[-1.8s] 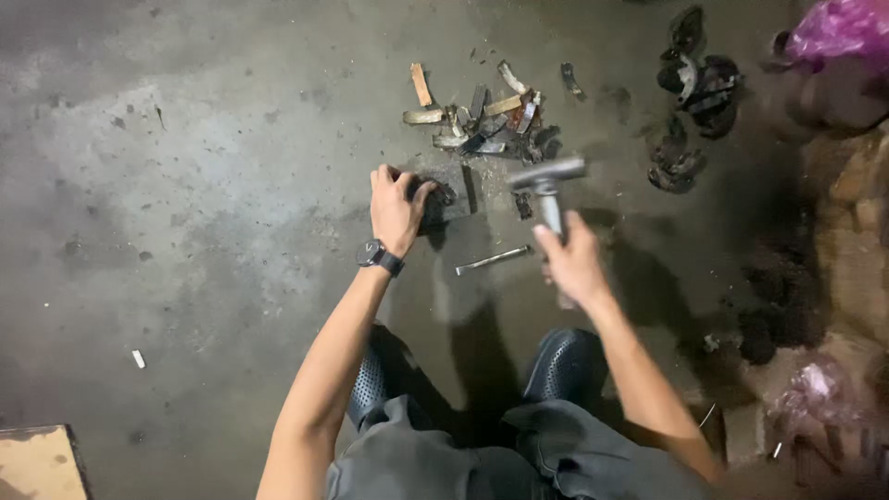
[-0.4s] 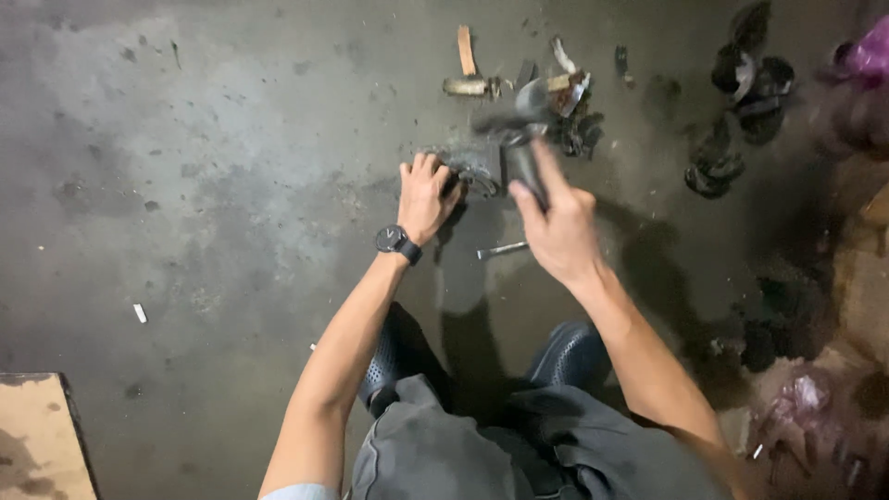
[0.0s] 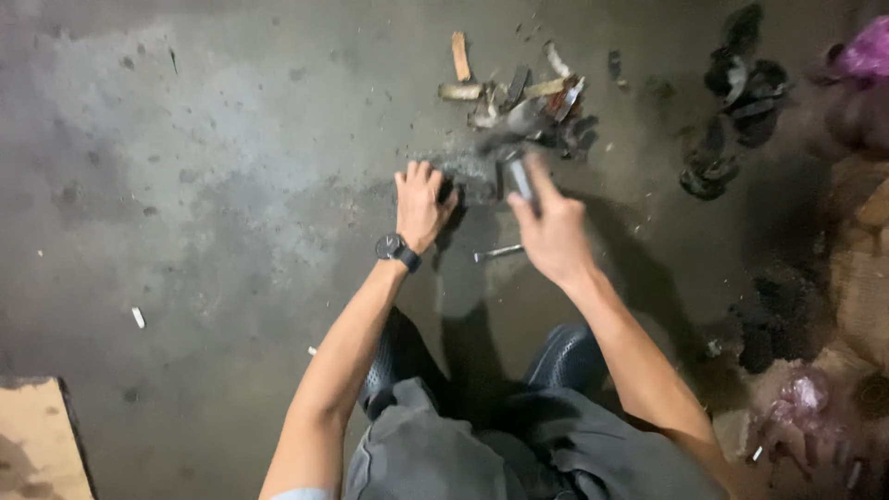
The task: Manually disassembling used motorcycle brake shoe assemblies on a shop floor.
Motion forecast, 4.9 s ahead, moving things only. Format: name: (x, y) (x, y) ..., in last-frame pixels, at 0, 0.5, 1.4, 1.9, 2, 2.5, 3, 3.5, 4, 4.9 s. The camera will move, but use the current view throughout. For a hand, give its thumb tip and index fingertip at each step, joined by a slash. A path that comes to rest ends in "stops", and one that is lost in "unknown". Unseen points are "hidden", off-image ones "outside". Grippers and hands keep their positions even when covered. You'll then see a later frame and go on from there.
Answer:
T-shaped steel hammer: (518, 167) (527, 160) (521, 161) (528, 173) (531, 176) (508, 195) (477, 187) (519, 196) (530, 220) (536, 210)
curved brake shoe with ribbed face: (464, 179) (463, 180) (457, 180) (459, 188) (462, 189) (459, 190) (442, 198) (460, 183) (517, 235) (449, 162)
left hand: (452, 194)/(442, 184) (450, 194)/(436, 184) (446, 198)/(431, 193) (443, 199)/(434, 189) (444, 200)/(438, 189) (442, 200)/(434, 184) (442, 201)/(432, 196) (443, 199)/(433, 189) (479, 228)/(472, 213) (433, 208)/(439, 188)
right hand: (513, 200)/(531, 156) (521, 195)/(547, 144) (516, 195)/(538, 149) (523, 208)/(543, 166) (525, 214)/(546, 175) (506, 223)/(522, 184) (487, 218)/(486, 175) (517, 217)/(533, 183) (527, 247)/(542, 214) (526, 231)/(544, 205)

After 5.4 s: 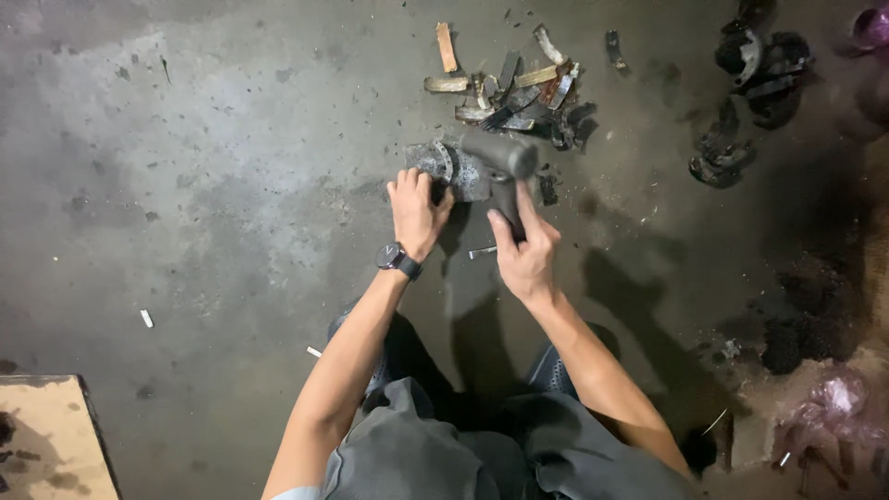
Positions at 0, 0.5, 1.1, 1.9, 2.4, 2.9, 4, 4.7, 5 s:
T-shaped steel hammer: (504, 192) (513, 192) (624, 193) (627, 209) (627, 209) (627, 212) (633, 216) (661, 191) (631, 194)
slim steel chisel: (488, 251) (488, 251) (488, 251) (530, 244) (483, 230) (624, 162) (617, 176) (605, 176) (591, 176)
curved brake shoe with ribbed face: (444, 164) (443, 165) (460, 178) (577, 192) (517, 181) (561, 203) stops
left hand: (447, 192)/(434, 186) (452, 194)/(434, 190) (442, 204)/(444, 194) (489, 244)/(498, 224) (455, 235)/(454, 226) (537, 169)/(559, 158) (533, 180)/(558, 167) (522, 184)/(551, 167) (510, 185)/(538, 169)
right hand: (495, 212)/(521, 176) (500, 212)/(523, 179) (606, 216)/(639, 189) (546, 203)/(558, 188) (496, 190)/(504, 177) (606, 237)/(641, 227) (624, 245)/(663, 199) (644, 219)/(677, 178) (616, 220)/(649, 181)

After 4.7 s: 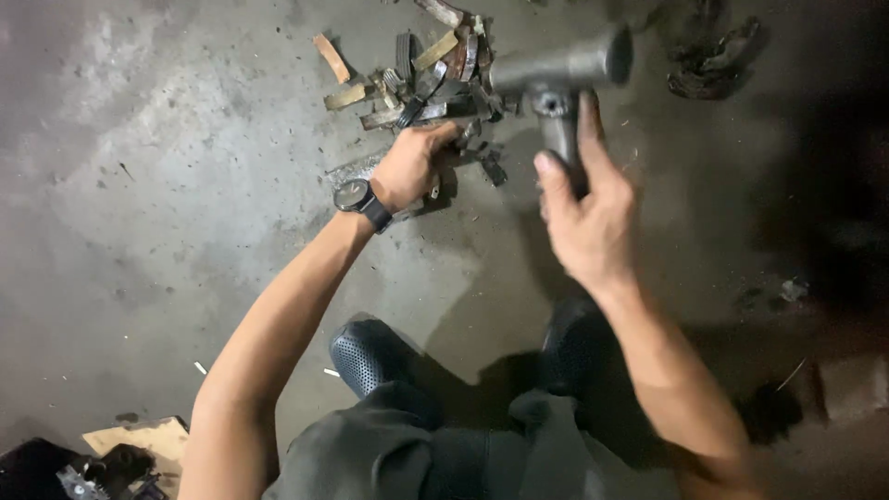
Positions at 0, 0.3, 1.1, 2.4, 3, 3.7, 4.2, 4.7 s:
T-shaped steel hammer: (558, 122) (535, 136) (573, 151) (582, 157) (565, 165) (514, 169) (573, 152) (498, 139)
slim steel chisel: (461, 139) (449, 145) (358, 143) (446, 132) (458, 137) (458, 154) (368, 117) (353, 148)
curved brake shoe with ribbed face: (436, 185) (436, 185) (416, 169) (408, 169) (408, 169) (408, 169) (408, 169) (361, 152)
left hand: (441, 162)/(462, 133) (431, 168)/(450, 141) (359, 143)/(354, 147) (431, 144)/(432, 137) (438, 156)/(448, 136) (437, 166)/(459, 144) (370, 124)/(366, 119) (340, 145)/(344, 148)
right hand: (535, 166)/(561, 102) (520, 174)/(534, 118) (447, 189)/(442, 157) (560, 182)/(599, 145) (551, 178)/(552, 162) (512, 177)/(519, 137) (581, 169)/(607, 133) (408, 145)/(411, 124)

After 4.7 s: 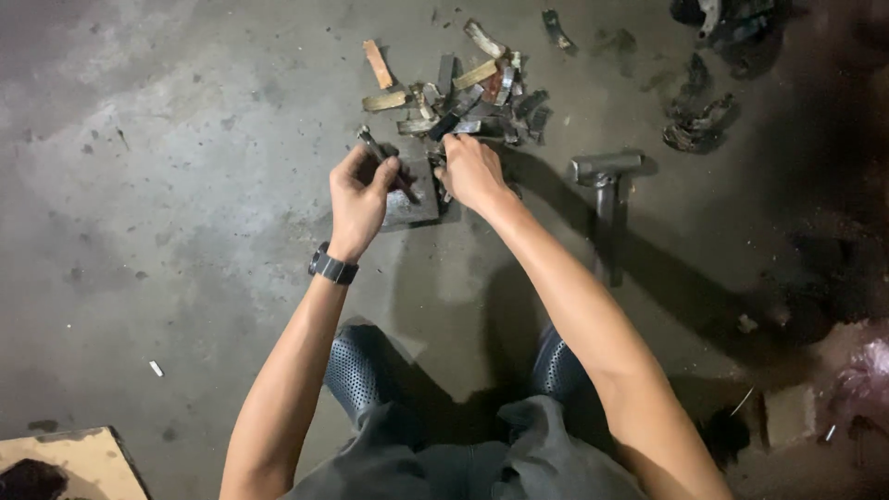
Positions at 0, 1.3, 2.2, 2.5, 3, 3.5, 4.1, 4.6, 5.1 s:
T-shaped steel hammer: (607, 201) (607, 201) (607, 201) (607, 201) (607, 201) (607, 201) (626, 207) (610, 211) (627, 199)
slim steel chisel: (385, 162) (426, 180) (442, 271) (445, 288) stops
rectangular metal anvil block: (400, 192) (400, 192) (400, 192) (408, 179) (455, 175) (457, 184) stops
curved brake shoe with ribbed face: (440, 172) (412, 197) (450, 189) (465, 185) (527, 226) (849, 53) hidden hidden hidden
dark grimy brake shoe: (692, 87) (692, 87) (692, 87) (692, 87) (692, 87) (692, 87) (692, 87) (695, 102) (498, 92)
left hand: (394, 160)/(395, 163) (460, 174)/(457, 144) (479, 256)/(479, 239) (398, 206)/(379, 142) (426, 223)/(414, 153) (448, 234)/(443, 177) (588, 143)/(582, 126) (673, 111)/(699, 84) (482, 93)/(494, 52)
right hand: (441, 169)/(447, 150) (507, 187)/(521, 166) (525, 193)/(541, 173) (531, 200)/(544, 180) (542, 224)/(540, 223) (716, 27)/(727, 17) (606, 230)/(628, 218) (607, 240)/(632, 226) (607, 228)/(636, 217)

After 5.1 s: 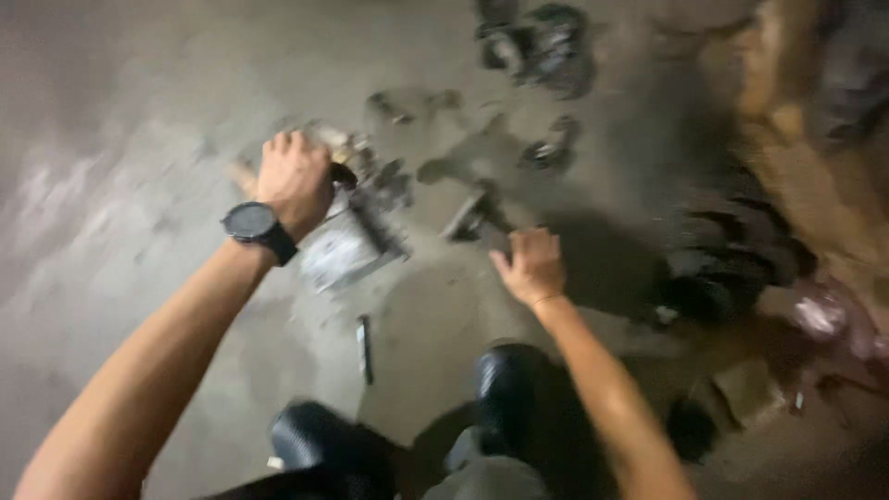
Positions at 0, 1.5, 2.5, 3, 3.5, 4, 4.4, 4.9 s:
T-shaped steel hammer: (486, 229) (261, 286) (281, 269) (271, 264) (277, 269) (358, 260) (503, 276) (518, 255)
dark grimy brake shoe: (339, 176) (299, 275) (302, 276) (304, 263) (309, 269) (305, 286) (306, 254) (351, 69)
left hand: (321, 182)/(320, 150) (322, 269)/(307, 266) (320, 275)/(304, 269) (317, 272)/(301, 271) (318, 274)/(303, 274) (325, 288)/(307, 277) (310, 251)/(308, 262) (356, 52)/(366, 86)
right hand: (493, 256)/(515, 239) (319, 280)/(333, 265) (337, 279)/(354, 275) (333, 273)/(352, 271) (334, 281)/(351, 278) (401, 269)/(411, 274) (501, 281)/(508, 290) (505, 273)/(511, 282)

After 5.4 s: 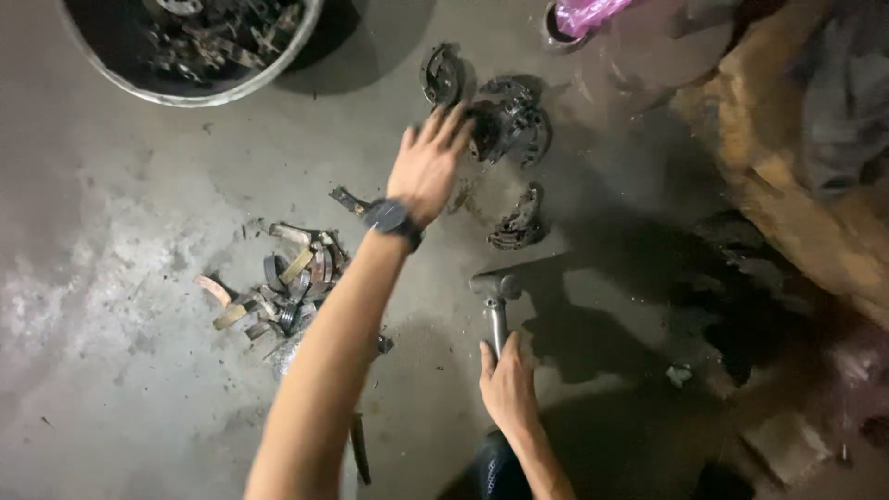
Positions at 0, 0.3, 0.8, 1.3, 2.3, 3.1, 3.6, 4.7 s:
T-shaped steel hammer: (496, 317) (507, 316) (426, 316) (313, 360) (302, 355) (294, 366) (318, 364) (235, 408)
brake shoe with silver side: (479, 129) (445, 135) (275, 321) (300, 354) (294, 348) (296, 356) (297, 357) (304, 342)
left hand: (433, 161)/(465, 118) (428, 170)/(440, 124) (250, 363)/(255, 355) (289, 380)/(274, 365) (287, 378)/(272, 364) (286, 387)/(272, 371) (284, 387)/(266, 370) (270, 372)/(252, 360)
right hand: (484, 346)/(511, 336) (494, 342)/(509, 343) (419, 346)/(438, 344) (316, 392)/(333, 382) (309, 394)/(325, 383) (302, 382)/(314, 371) (326, 384)/(343, 383) (238, 449)/(259, 438)

